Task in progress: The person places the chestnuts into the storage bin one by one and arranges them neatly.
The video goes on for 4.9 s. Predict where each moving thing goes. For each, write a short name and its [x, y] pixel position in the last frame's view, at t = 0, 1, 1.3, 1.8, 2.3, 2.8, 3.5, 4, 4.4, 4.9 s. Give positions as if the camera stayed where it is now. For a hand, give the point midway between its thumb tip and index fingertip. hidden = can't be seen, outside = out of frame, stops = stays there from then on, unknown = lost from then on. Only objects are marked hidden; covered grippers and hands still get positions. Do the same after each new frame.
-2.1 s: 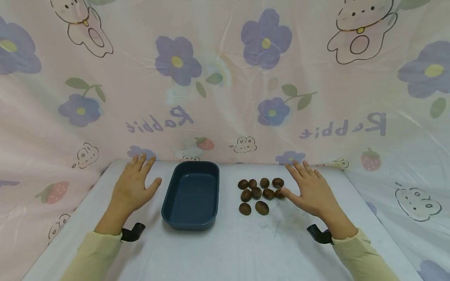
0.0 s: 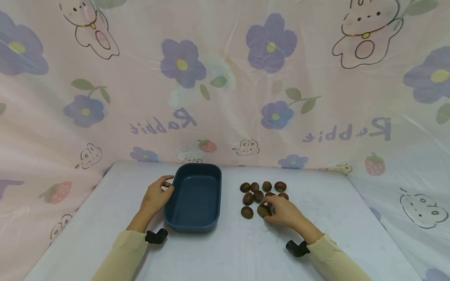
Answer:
brown chestnut: [264, 211] [261, 208] [253, 201] [232, 195] [212, 191] [197, 189] [195, 188] [187, 182] stops
right hand: [266, 213] [263, 211] [254, 204] [233, 198] [211, 193] [196, 192] [195, 190] [187, 184] stops

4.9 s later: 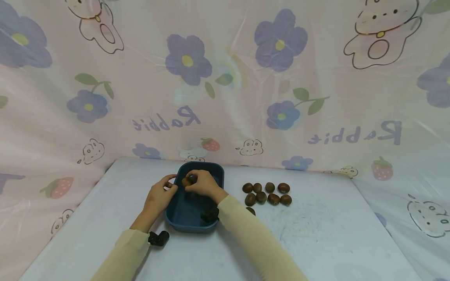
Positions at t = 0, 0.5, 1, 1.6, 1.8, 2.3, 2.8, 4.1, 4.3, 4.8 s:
right hand: [186, 184] [190, 186] [190, 187] [188, 184] [187, 182] [190, 179] [195, 179] [228, 194] [234, 199] [247, 208]

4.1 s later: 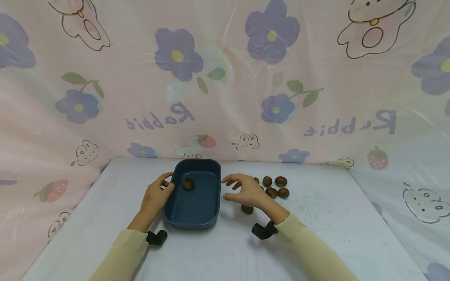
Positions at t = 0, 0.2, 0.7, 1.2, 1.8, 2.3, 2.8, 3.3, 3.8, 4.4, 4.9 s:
brown chestnut: [247, 208] [247, 208] [247, 208] [247, 207] [247, 207] [247, 207] [246, 207] [243, 201] [238, 194] [228, 188] [215, 182]
right hand: [225, 190] [232, 195] [245, 204] [248, 209] [248, 210] [248, 210] [247, 209] [244, 204] [240, 197] [229, 190] [215, 184]

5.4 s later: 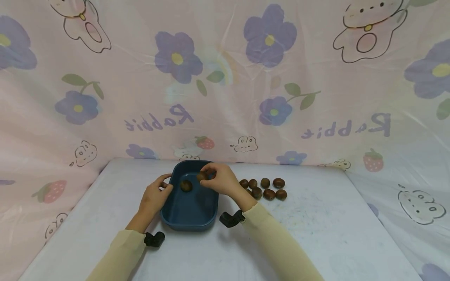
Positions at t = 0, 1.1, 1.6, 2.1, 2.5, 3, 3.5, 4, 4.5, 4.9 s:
brown chestnut: [202, 177] [194, 175] [191, 178] [193, 180] [193, 181] [194, 183] stops
right hand: [202, 178] [192, 176] [191, 179] [195, 180] [196, 181] [194, 184] [192, 184] [189, 180] [187, 176] [193, 176]

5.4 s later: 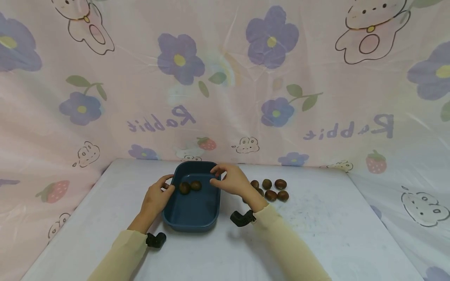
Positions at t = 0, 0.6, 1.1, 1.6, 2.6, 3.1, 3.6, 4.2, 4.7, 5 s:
brown chestnut: [248, 197] [248, 197] [248, 197] [248, 196] [247, 196] [246, 197] [242, 193] [228, 180] [214, 179] [210, 179]
right hand: [212, 178] [233, 185] [246, 196] [249, 199] [248, 198] [247, 199] [242, 196] [227, 183] [212, 181] [207, 182]

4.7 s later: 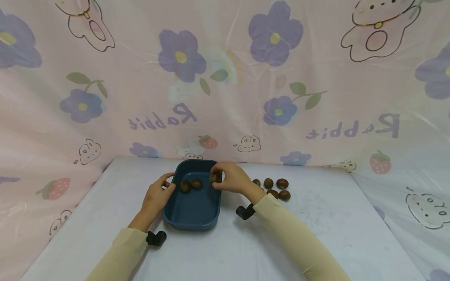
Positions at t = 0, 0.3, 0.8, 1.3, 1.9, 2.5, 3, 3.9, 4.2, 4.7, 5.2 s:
brown chestnut: [215, 178] [211, 178] [207, 180] [206, 181] [206, 182] [206, 183] stops
right hand: [213, 180] [208, 181] [205, 182] [205, 183] [206, 186] [206, 186] [205, 185] [210, 177] [217, 177] [230, 179] [243, 185]

